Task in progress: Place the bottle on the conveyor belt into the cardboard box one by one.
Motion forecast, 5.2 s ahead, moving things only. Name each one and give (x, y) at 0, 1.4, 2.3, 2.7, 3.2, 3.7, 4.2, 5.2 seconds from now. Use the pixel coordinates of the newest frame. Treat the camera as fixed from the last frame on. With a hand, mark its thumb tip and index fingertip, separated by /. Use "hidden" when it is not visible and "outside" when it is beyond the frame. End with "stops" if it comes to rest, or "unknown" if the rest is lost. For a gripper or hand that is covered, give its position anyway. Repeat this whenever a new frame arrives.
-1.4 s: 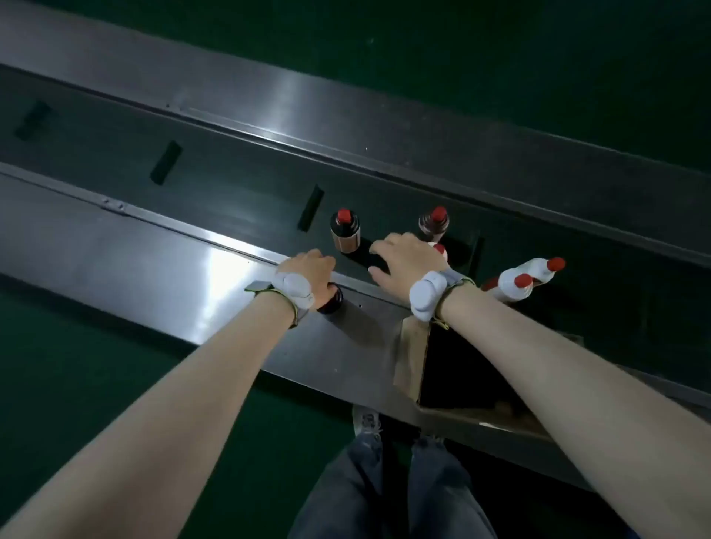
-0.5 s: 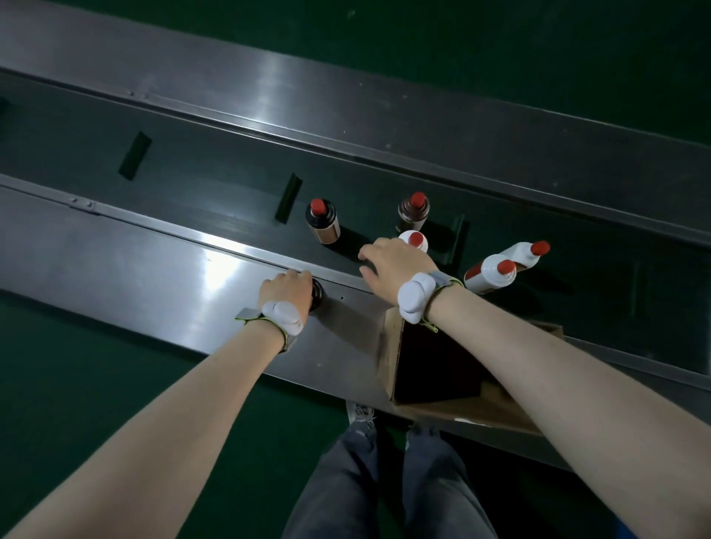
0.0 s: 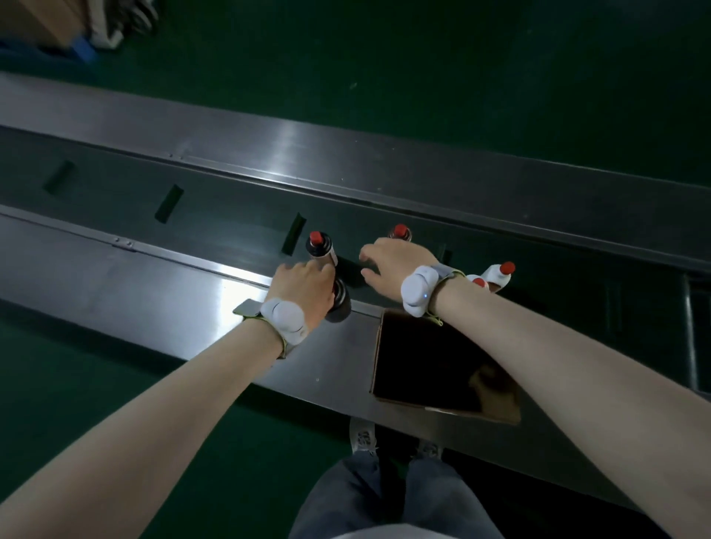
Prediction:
dark bottle with red cap: (321, 249) (321, 249) (321, 249) (321, 249) (329, 253) (329, 261) (330, 265) (444, 354)
left hand: (331, 282)/(325, 278) (404, 376)/(402, 366) (405, 368)/(401, 367) (397, 318)/(388, 318) (325, 240)/(321, 237) (316, 244)/(312, 232) (316, 249)/(315, 236) (471, 353)/(458, 346)
right hand: (363, 267)/(368, 258) (448, 334)/(449, 330) (441, 334)/(442, 334) (441, 290)/(446, 301) (405, 251)/(412, 264) (392, 259)/(398, 266) (405, 258)/(410, 265) (489, 330)/(497, 342)

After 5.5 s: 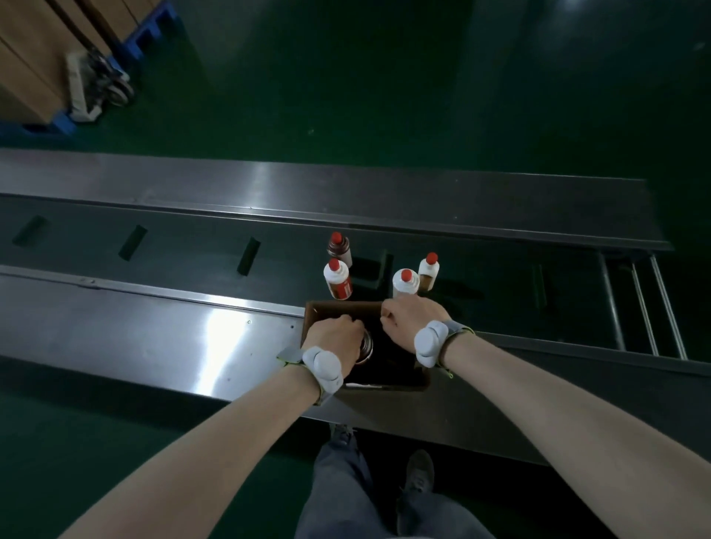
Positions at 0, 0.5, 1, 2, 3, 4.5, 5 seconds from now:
dark bottle with red cap: (363, 347) hidden hidden (363, 367) stops
brown bottle with red cap: (339, 248) (339, 248) (339, 248) (339, 248) (354, 218) (394, 361) (396, 363)
left hand: (355, 332)/(353, 330) (352, 354)/(355, 361) (356, 364)/(360, 362) (310, 238)/(307, 234) (322, 242)/(318, 244) (336, 343)/(341, 340) (353, 319)/(350, 321)
right hand: (384, 314)/(391, 320) (389, 320)/(396, 330) (386, 311)/(393, 318) (336, 224)/(342, 228) (352, 204)/(360, 200) (398, 356)/(399, 357) (404, 366)/(404, 370)

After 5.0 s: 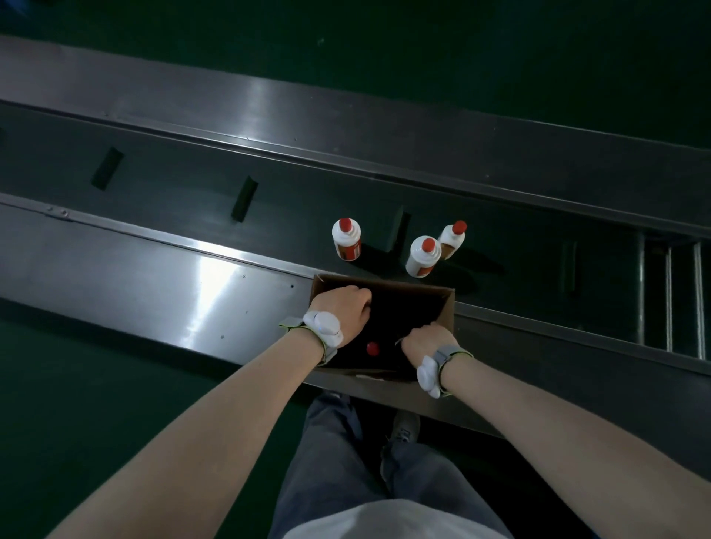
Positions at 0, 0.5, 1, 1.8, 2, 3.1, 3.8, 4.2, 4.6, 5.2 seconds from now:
round white bottle with red cap and red label: (347, 239) (347, 239) (354, 237) (349, 242) (348, 228) (340, 317) hidden hidden hidden (341, 309)
round white bottle with red cap and red label: (422, 257) (422, 257) (417, 245) (417, 258) (410, 246) (384, 320) (369, 309) (369, 316) (375, 314) (379, 315)
left hand: (369, 301)/(364, 301) (367, 258)/(358, 264) (352, 210)/(346, 204) (337, 227)/(336, 220) (343, 210)/(338, 207) (332, 297)/(325, 303) (347, 294)/(348, 293) (343, 305)/(341, 312) (360, 296)/(354, 303) (433, 228)/(433, 226)
right hand: (420, 354)/(418, 356) (379, 281)/(399, 293) (402, 216)/(413, 214) (433, 243)/(429, 243) (425, 229)/(425, 230) (385, 311)/(395, 309) (385, 325)/(376, 309) (382, 314)/(378, 311) (379, 306)/(382, 304) (467, 241)/(472, 226)

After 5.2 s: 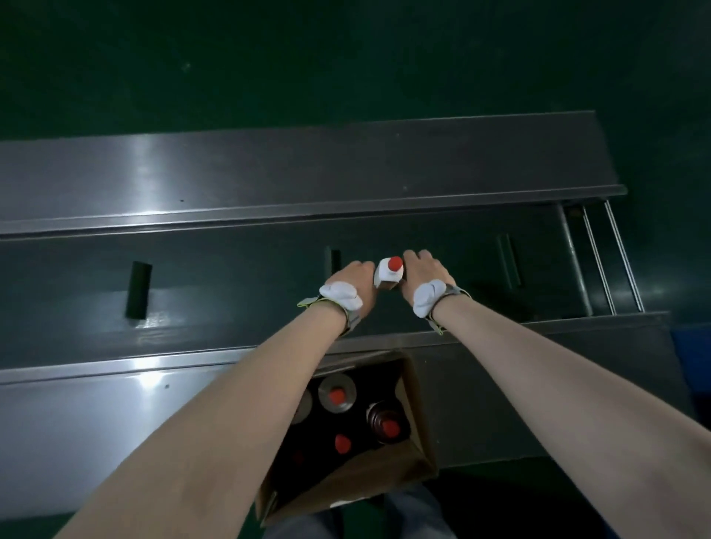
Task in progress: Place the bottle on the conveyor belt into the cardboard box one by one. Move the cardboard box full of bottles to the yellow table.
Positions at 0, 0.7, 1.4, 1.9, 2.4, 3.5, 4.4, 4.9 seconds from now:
dark bottle with red cap: (341, 441) (341, 441) (341, 441) (341, 441) (341, 441) (341, 441) (348, 436) (475, 442)
brown bottle with red cap: (384, 421) (384, 421) (384, 421) (384, 421) (384, 421) (384, 421) (391, 424) (519, 446)
round white bottle with red cap and red label: (300, 406) (300, 406) (300, 406) (300, 406) (300, 406) (300, 406) (305, 393) (436, 370)
round white bottle with red cap and red label: (337, 392) (337, 392) (337, 392) (337, 392) (337, 392) (337, 392) (347, 388) (479, 386)
small flat white bottle with brown label: (389, 273) (387, 273) (395, 441) (377, 416) hidden (395, 441) (397, 426) (595, 482)
open cardboard box: (347, 436) (347, 436) (347, 436) (347, 436) (347, 436) (344, 460) (350, 418) (511, 432)
left hand: (368, 284)/(367, 278) (346, 294)/(347, 286) (349, 400)/(349, 400) (351, 401)/(353, 392) (335, 408)/(334, 403) (263, 458)/(223, 421) (269, 426)/(264, 424) (409, 399)/(396, 401)
right hand: (409, 284)/(408, 264) (402, 264)/(407, 255) (404, 429)/(403, 399) (382, 405)/(382, 399) (384, 387)/(380, 394) (394, 414)/(403, 350) (431, 417)/(429, 419) (616, 475)/(621, 496)

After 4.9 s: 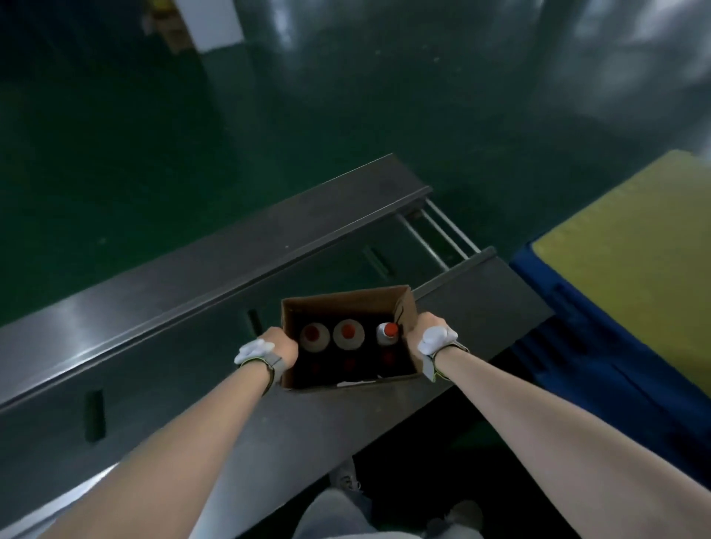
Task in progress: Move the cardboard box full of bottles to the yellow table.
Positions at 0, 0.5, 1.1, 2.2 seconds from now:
dark bottle with red cap: (349, 365) (553, 359) hidden outside
round white bottle with red cap and red label: (314, 337) (498, 318) outside outside
round white bottle with red cap and red label: (349, 335) (553, 332) outside outside
small flat white bottle with brown label: (388, 333) (640, 353) outside outside
open cardboard box: (349, 338) (571, 338) outside outside
left hand: (283, 350)/(280, 358) (487, 310)/(486, 326) outside outside
right hand: (421, 334)/(418, 340) (651, 353)/(674, 366) outside outside

